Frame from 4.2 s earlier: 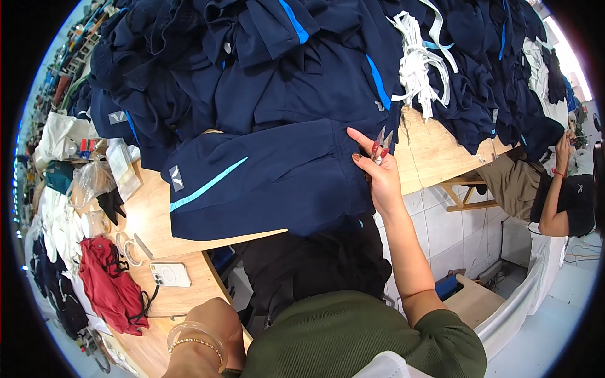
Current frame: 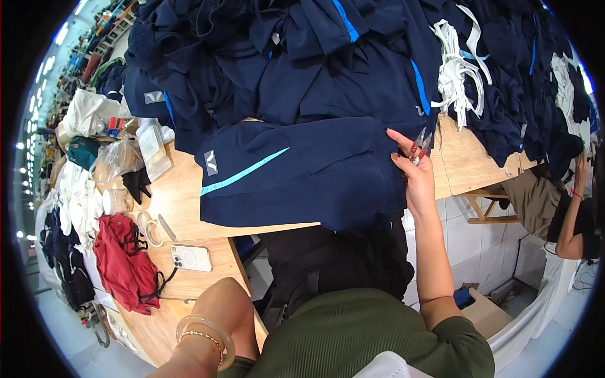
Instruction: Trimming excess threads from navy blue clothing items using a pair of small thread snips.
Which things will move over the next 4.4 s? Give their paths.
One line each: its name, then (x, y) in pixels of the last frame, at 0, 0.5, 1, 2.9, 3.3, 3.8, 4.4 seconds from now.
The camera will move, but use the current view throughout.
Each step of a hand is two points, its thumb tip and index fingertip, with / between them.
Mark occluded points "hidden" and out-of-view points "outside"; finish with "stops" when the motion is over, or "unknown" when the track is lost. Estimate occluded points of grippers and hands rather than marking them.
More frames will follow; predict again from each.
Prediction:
red-handled thread snips: (418, 149) (413, 147) (414, 148) (418, 148) (423, 149) (418, 132) (390, 141)
right hand: (396, 157)/(390, 134) (391, 157)/(386, 133) (393, 158)/(386, 135) (396, 157)/(389, 136) (397, 162)/(388, 138) (417, 139)/(417, 143) (392, 149)/(403, 143)

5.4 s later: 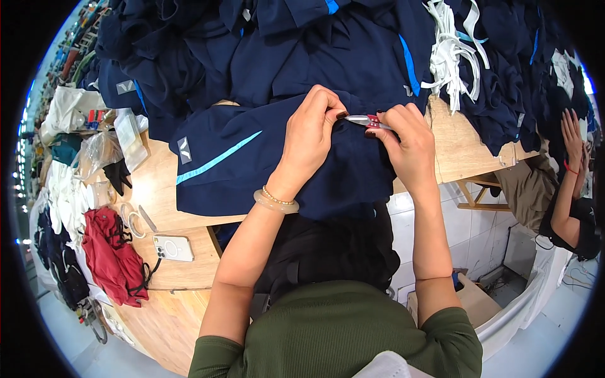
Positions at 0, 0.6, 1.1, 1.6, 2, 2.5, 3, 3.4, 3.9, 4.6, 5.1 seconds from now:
red-handled thread snips: (371, 121) (371, 121) (430, 112) (410, 117) (415, 109) (303, 137) (297, 141) (323, 119) (327, 132) stops
right hand: (373, 130)/(386, 125) (374, 129)/(387, 124) (399, 115)/(407, 121) (391, 121)/(392, 123) (411, 117)/(409, 114) (312, 142)/(318, 134) (305, 145)/(307, 135) (312, 147)/(320, 121) (330, 138)/(328, 127) stops

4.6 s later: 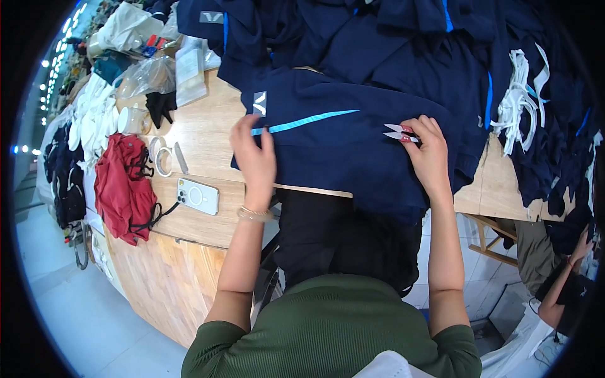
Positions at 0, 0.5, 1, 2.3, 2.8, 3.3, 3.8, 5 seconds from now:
navy shorts with light blue stripe: (350, 142) (352, 139) (352, 140) (365, 145) (367, 147) (370, 150) (371, 150) (400, 141)
red-handled thread snips: (405, 134) (402, 137) (402, 137) (407, 132) (399, 110) (400, 126) (396, 122) (502, 120)
left hand: (271, 134)/(266, 120) (356, 111)/(356, 104) (346, 105)/(345, 103) (357, 118)/(354, 107) (360, 118)/(355, 108) (364, 114)/(356, 109) (364, 114)/(357, 110) (303, 88)/(314, 73)
right hand: (402, 139)/(404, 130) (403, 140)/(403, 132) (403, 141)/(404, 133) (396, 129)/(393, 115) (384, 116)/(391, 108) (391, 132)/(411, 130) (390, 127)/(408, 127) (486, 114)/(480, 105)

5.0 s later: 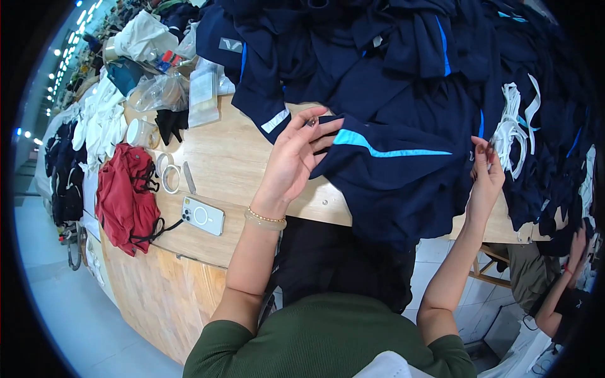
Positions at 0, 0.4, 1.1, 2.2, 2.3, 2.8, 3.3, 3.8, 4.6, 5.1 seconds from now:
navy shorts with light blue stripe: (397, 175) (395, 184) (430, 181) (405, 180) (405, 180) (405, 181) (407, 178) (408, 172) stops
red-handled thread snips: (491, 151) (395, 150) (522, 163) (504, 190) (504, 195) (466, 195) (437, 193) (427, 182) (417, 187) (418, 187)
left hand: (313, 125)/(323, 110) (340, 125)/(350, 102) (388, 201)/(385, 190) (335, 158)/(344, 152) (335, 173)/(342, 162) (356, 147)/(360, 152) (373, 161)/(377, 160) (375, 161)/(384, 155) stops
right hand: (476, 147)/(471, 138) (373, 151)/(383, 138) (510, 149)/(507, 153) (497, 176)/(490, 183) (496, 179)/(491, 184) (454, 183)/(458, 183) (429, 196)/(446, 196) (416, 190)/(437, 186) (417, 198)/(417, 192) (417, 197)/(417, 189)

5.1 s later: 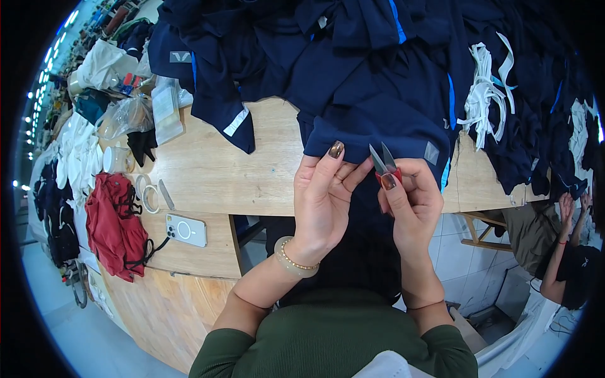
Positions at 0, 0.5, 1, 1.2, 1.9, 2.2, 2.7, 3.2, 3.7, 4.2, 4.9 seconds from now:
red-handled thread snips: (387, 168) (393, 168) (385, 173) (385, 173) (389, 172) (385, 174) (386, 172) (399, 167) (383, 176) stops
right hand: (387, 179)/(386, 171) (397, 179)/(397, 171) (386, 180)/(387, 177) (387, 179)/(387, 178) (390, 182)/(392, 178) (384, 181)/(387, 178) (384, 180)/(388, 176) (399, 177)/(400, 169) (384, 183)/(387, 181) stops

